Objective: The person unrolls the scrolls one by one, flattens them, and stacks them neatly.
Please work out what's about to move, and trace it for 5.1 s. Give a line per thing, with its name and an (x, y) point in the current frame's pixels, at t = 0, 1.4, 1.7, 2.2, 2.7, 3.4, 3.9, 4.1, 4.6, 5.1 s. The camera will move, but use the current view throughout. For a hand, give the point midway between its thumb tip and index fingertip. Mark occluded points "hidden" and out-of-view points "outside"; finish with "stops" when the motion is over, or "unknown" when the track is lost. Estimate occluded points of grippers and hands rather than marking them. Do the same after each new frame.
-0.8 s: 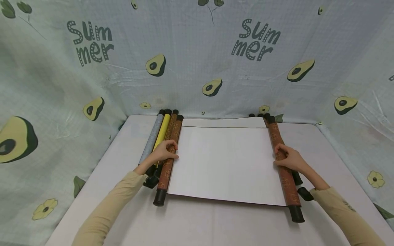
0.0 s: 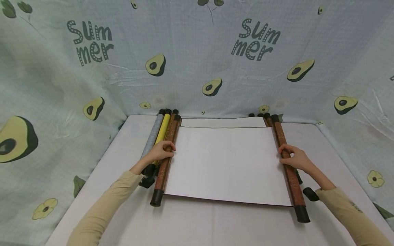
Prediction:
left hand: (172, 153) (170, 152) (168, 151) (167, 151) (166, 151) (164, 149) stops
right hand: (276, 157) (278, 157) (279, 156) (281, 155) (281, 155) (286, 155) (289, 154) (289, 154) (291, 152) (293, 153)

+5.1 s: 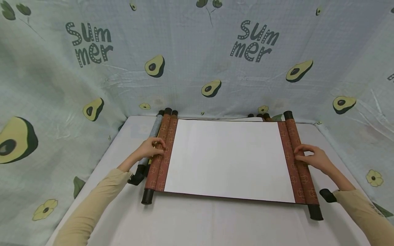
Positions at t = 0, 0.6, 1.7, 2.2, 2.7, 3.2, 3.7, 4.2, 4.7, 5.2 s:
reddish-brown patterned scroll with white paper: (228, 156) (229, 158) (234, 151) (237, 146) (236, 144) (233, 145) stops
left hand: (162, 150) (165, 150) (171, 139) (175, 136) (175, 136) (174, 136) (176, 141) (174, 150) (172, 172) (170, 175)
right hand: (292, 154) (290, 160) (296, 150) (298, 142) (296, 139) (291, 140) (287, 144) (287, 153) (294, 175) (297, 179)

